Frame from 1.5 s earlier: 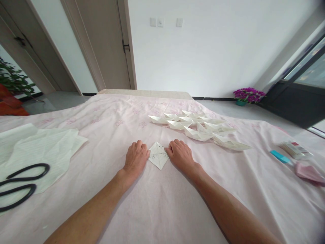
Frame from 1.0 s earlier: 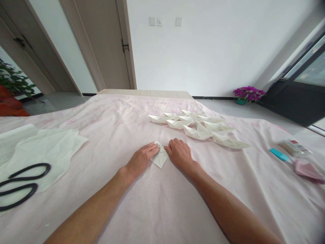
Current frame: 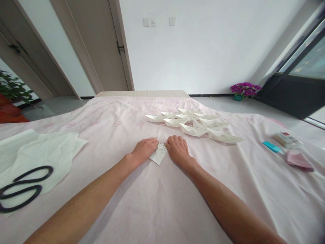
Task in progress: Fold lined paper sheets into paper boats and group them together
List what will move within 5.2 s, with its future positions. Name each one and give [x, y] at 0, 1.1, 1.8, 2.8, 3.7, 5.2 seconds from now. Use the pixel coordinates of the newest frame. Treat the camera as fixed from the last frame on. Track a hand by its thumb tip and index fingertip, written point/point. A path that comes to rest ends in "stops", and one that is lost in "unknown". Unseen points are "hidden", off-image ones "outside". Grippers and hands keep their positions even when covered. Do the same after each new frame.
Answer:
folded lined paper with handwriting: [159, 152] [156, 140] [158, 148] stops
left hand: [157, 148]/[159, 147] [154, 144]/[152, 140] [153, 152]/[154, 153] [150, 148]/[146, 151] [147, 151]/[146, 151] [147, 148]/[146, 150]
right hand: [166, 144]/[169, 144] [163, 147]/[165, 143] [165, 150]/[165, 151] [165, 147]/[169, 151] [165, 147]/[168, 150] [168, 147]/[170, 151]

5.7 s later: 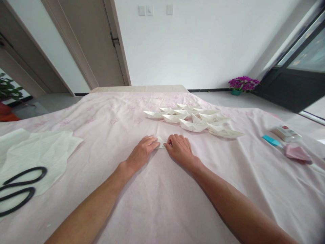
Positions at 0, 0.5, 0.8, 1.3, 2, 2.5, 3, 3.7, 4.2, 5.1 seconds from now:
left hand: [152, 147]/[160, 145] [158, 156]/[163, 147] [160, 161]/[162, 146] [159, 165]/[162, 149] [163, 151]/[160, 138] [153, 143]/[157, 136] [159, 149]/[162, 143] [156, 146]/[162, 139] [155, 144]/[160, 140] [152, 148]/[157, 147]
right hand: [167, 144]/[170, 145] [170, 143]/[170, 144] [165, 145]/[167, 143] [170, 145]/[169, 143] [173, 145]/[171, 144] [173, 142]/[172, 144] [168, 146]/[170, 146] [162, 144]/[164, 137] [166, 144]/[164, 137] [170, 147]/[164, 146]

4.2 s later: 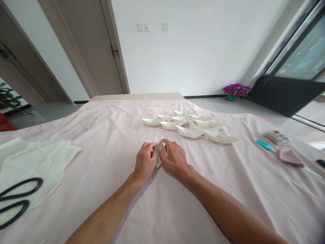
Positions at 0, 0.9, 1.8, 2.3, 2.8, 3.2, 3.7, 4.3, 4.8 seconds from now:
folded lined paper with handwriting: [159, 151] [159, 156] [159, 155] [158, 154] [156, 155] [152, 157] [154, 157] [160, 157] [161, 161]
left hand: [153, 151]/[158, 147] [150, 155]/[155, 154] [158, 168]/[160, 157] [160, 179]/[161, 160] [161, 186]/[163, 165] [162, 185]/[162, 166] [160, 185]/[164, 170] [158, 159]/[157, 153] [157, 161]/[152, 158]
right hand: [163, 150]/[162, 144] [168, 154]/[162, 152] [161, 163]/[161, 162] [162, 161]/[161, 163] [162, 154]/[161, 156] [157, 158]/[151, 152] [159, 156]/[155, 145] [165, 154]/[163, 147] [164, 158]/[163, 152]

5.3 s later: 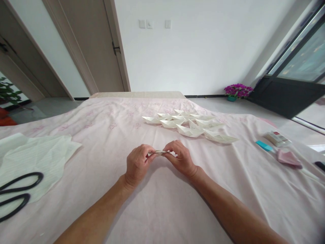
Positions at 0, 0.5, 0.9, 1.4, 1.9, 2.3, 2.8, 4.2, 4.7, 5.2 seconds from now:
folded lined paper with handwriting: [160, 152] [160, 155] [159, 155] [158, 153] [155, 145] [158, 145] [157, 144] [156, 151] [156, 152] [154, 153]
left hand: [155, 153]/[153, 152] [159, 158]/[158, 154] [157, 156]/[157, 156] [145, 147]/[147, 148] [134, 139]/[136, 143] [143, 142]/[143, 145] [145, 142]/[143, 147] [150, 149]/[149, 150] [148, 146]/[146, 148] [147, 145]/[141, 136]
right hand: [164, 153]/[165, 154] [163, 157]/[161, 153] [164, 155]/[160, 155] [170, 149]/[168, 150] [174, 142]/[174, 143] [175, 140]/[176, 143] [174, 141]/[175, 144] [162, 153]/[162, 154] [162, 157]/[162, 150] [163, 153]/[159, 148]

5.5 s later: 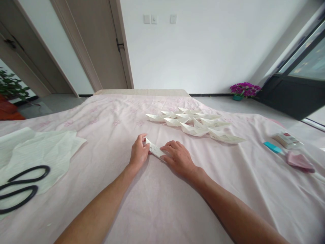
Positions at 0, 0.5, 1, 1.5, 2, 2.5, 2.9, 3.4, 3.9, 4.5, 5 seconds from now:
folded lined paper with handwriting: [156, 150] [159, 149] [161, 153] [162, 158] [163, 157] [166, 155] [163, 154] stops
left hand: [148, 144]/[147, 135] [154, 144]/[156, 141] [161, 150]/[160, 152] [163, 152]/[161, 158] [159, 151]/[157, 157] [158, 156]/[162, 153] [156, 162]/[165, 154] [151, 165]/[159, 156] [139, 167]/[147, 156] [137, 166]/[144, 157] [137, 167]/[144, 157]
right hand: [163, 157]/[161, 150] [166, 150]/[163, 149] [165, 150]/[163, 152] [165, 151]/[165, 155] [167, 150]/[170, 156] [169, 149]/[170, 148] [172, 159]/[167, 157] [178, 164]/[170, 153] [188, 163]/[180, 153] stops

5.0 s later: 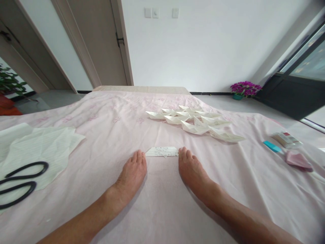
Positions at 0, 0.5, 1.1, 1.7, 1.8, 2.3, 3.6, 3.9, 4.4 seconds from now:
left hand: [137, 164]/[144, 154] [136, 164]/[144, 154] [136, 164]/[143, 154] [136, 164]/[144, 154] [137, 164]/[144, 154] [156, 166]/[167, 159] [158, 167]/[168, 161] [157, 167]/[165, 161] [149, 162]/[157, 160]
right hand: [187, 161]/[179, 150] [188, 161]/[180, 150] [187, 161]/[180, 151] [187, 161]/[180, 150] [187, 161]/[180, 150] [186, 161]/[179, 150] [179, 162]/[168, 155] [180, 161]/[170, 154] [181, 160]/[174, 155]

